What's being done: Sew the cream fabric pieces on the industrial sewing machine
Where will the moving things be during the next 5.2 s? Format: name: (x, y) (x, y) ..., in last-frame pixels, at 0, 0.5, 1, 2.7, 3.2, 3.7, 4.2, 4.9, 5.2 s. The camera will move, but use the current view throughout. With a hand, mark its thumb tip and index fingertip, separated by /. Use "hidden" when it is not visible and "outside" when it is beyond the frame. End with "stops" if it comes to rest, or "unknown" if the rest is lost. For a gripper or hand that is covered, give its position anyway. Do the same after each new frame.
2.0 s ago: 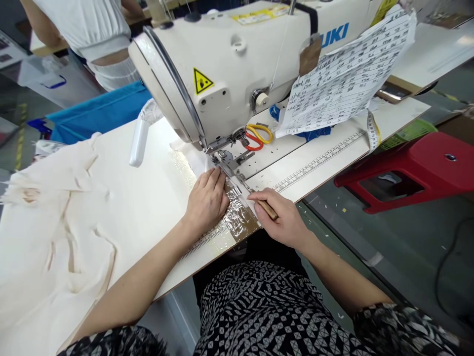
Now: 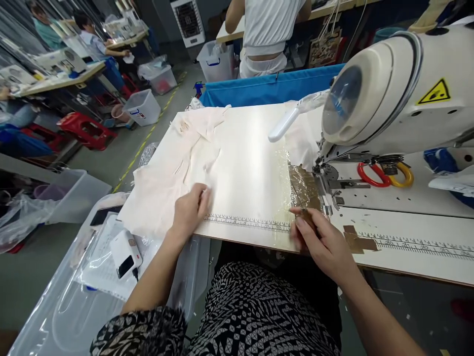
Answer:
wooden-handled awl: (306, 217) (286, 205) (428, 347) hidden outside outside (452, 333) (418, 299) (399, 278)
cream fabric piece: (196, 178) (288, 235) (320, 249) (323, 242) (344, 249) (352, 242) (350, 230) (350, 223) (348, 218)
left hand: (208, 193)/(208, 195) (298, 263)/(295, 261) (291, 229)/(290, 187) (315, 216)/(309, 187) (318, 211)/(312, 183) (324, 205)/(318, 178) (322, 199)/(318, 177) (324, 203)/(324, 188) (327, 204)/(322, 188)
right hand: (297, 217)/(289, 212) (281, 215)/(274, 212) (405, 338)/(378, 333) unknown

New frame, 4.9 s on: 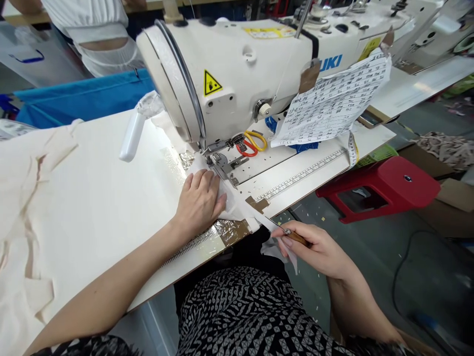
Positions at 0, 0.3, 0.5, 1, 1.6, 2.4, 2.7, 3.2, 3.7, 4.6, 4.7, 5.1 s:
wooden-handled awl: (289, 232) (277, 225) (270, 221) (253, 210) (247, 210) (271, 227) (267, 226) (258, 224) (252, 217) (228, 240) (241, 215) (225, 184)
cream fabric piece: (237, 206) (234, 202) (234, 200) (234, 196) (232, 209) (238, 211) (238, 206) (234, 199) (232, 203) (225, 255) (237, 237) (220, 190)
left hand: (224, 193)/(220, 178) (225, 193)/(219, 179) (227, 194)/(219, 179) (224, 192)/(219, 179) (212, 184)/(213, 176) (212, 184)/(216, 175) (210, 182)/(213, 173) (208, 182)/(212, 170) (215, 192)/(221, 179) (208, 170)/(208, 173) (209, 170)/(207, 173) (210, 174)/(209, 174)
right hand: (282, 236)/(270, 239) (271, 230)/(261, 232) (264, 225)/(256, 229) (255, 216)/(249, 223) (239, 218)/(234, 216) (262, 231)/(255, 231) (262, 230)/(253, 231) (252, 228)/(245, 230) (244, 223)/(239, 224) (234, 242)/(215, 235) (240, 220)/(228, 213) (231, 191)/(225, 186)

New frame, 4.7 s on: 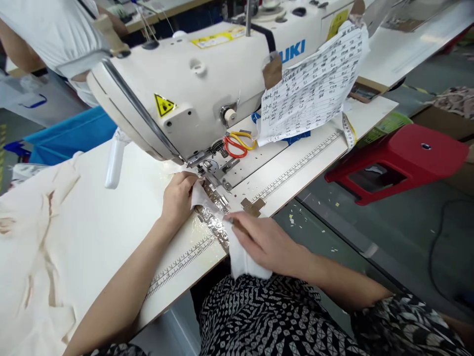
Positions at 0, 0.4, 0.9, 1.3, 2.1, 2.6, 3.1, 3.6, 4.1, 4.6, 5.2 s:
wooden-handled awl: (234, 222) (218, 191) (219, 191) (220, 191) (268, 242) (269, 242) (259, 233) (252, 222) (242, 211) (231, 203) (226, 197)
cream fabric piece: (236, 243) (214, 198) (210, 195) (209, 195) (239, 215) (247, 225) (251, 235) (237, 231) (229, 229) (225, 224) (222, 221)
left hand: (200, 180)/(200, 183) (202, 184)/(202, 184) (204, 182)/(201, 181) (202, 181)/(199, 183) (204, 191)/(212, 184) (207, 195)/(215, 184) (196, 196)/(211, 181) (198, 190)/(211, 181) (195, 189)/(209, 181) (196, 190)/(209, 180) (200, 193)/(209, 183)
right hand: (232, 228)/(222, 221) (224, 198)/(219, 193) (222, 195)/(218, 193) (222, 195)/(219, 193) (274, 243)/(260, 246) (274, 245)/(258, 244) (252, 240)/(251, 243) (248, 227)/(241, 227) (237, 217)/(231, 217) (229, 209)/(222, 210) (223, 203)/(218, 204)

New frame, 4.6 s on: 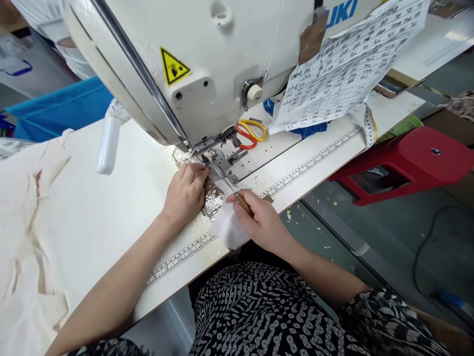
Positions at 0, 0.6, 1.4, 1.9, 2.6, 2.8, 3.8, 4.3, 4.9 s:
wooden-handled awl: (238, 198) (233, 190) (228, 201) (223, 182) (222, 182) (222, 182) (222, 178) (255, 225) (255, 216)
cream fabric piece: (230, 220) (226, 216) (215, 208) (212, 198) (212, 198) (212, 198) (212, 195) (233, 220) (234, 215)
left hand: (199, 181)/(213, 170) (203, 184)/(213, 174) (204, 167)/(203, 172) (204, 167)/(203, 171) (204, 167)/(203, 171) (205, 167)/(203, 171) (198, 172)/(202, 172) (210, 184)/(216, 177) (213, 190)/(219, 173)
right hand: (236, 204)/(228, 204) (229, 197)/(224, 197) (227, 209)/(222, 198) (228, 189)/(223, 182) (227, 186)/(222, 181) (227, 187)/(222, 181) (229, 186)/(222, 177) (265, 230)/(254, 227) (263, 224)/(253, 221)

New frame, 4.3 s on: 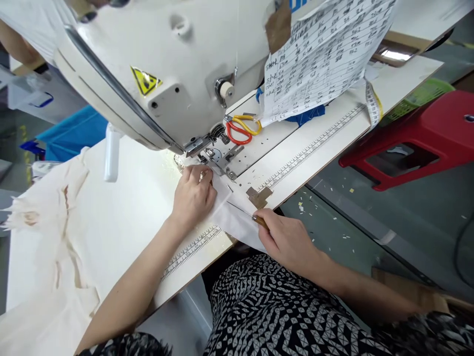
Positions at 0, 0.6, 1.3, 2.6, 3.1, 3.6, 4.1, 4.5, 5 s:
wooden-handled awl: (255, 218) (255, 210) (241, 203) (235, 199) (267, 196) (270, 195) (270, 195) (259, 197) (222, 188)
cream fabric piece: (233, 215) (234, 210) (232, 202) (226, 198) (229, 192) (224, 187) (219, 182) (211, 177) (181, 162)
left hand: (209, 182)/(215, 176) (212, 188)/(217, 171) (220, 196)/(221, 173) (215, 191)/(219, 176) (222, 192)/(217, 176) (218, 193)/(217, 176) (220, 195)/(218, 177) (218, 192)/(216, 174) (210, 186)/(213, 171)
right hand: (265, 222)/(254, 219) (263, 216)/(254, 214) (249, 207)/(243, 205) (241, 206)/(237, 203) (267, 200)/(262, 199) (269, 199)/(264, 196) (268, 201)/(263, 193) (259, 203)/(249, 193) (221, 197)/(217, 196)

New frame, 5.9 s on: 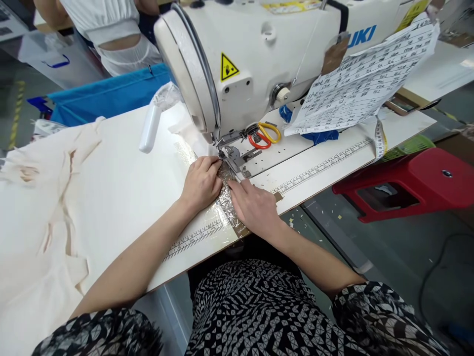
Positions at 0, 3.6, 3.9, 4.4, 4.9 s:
wooden-handled awl: (237, 180) (320, 244) (323, 250) (346, 253) (334, 252)
cream fabric piece: (194, 138) (183, 128) stops
cream fabric piece: hidden (248, 228) (251, 230) (261, 224) (259, 218)
left hand: (217, 174)/(223, 163) (213, 178)/(219, 177) (218, 187)/(218, 172) (232, 189)/(224, 170) (232, 182)/(226, 165)
right hand: (233, 191)/(227, 183) (311, 252)/(303, 253) (313, 255)/(301, 259) (334, 256)/(320, 261) (321, 252)/(309, 259)

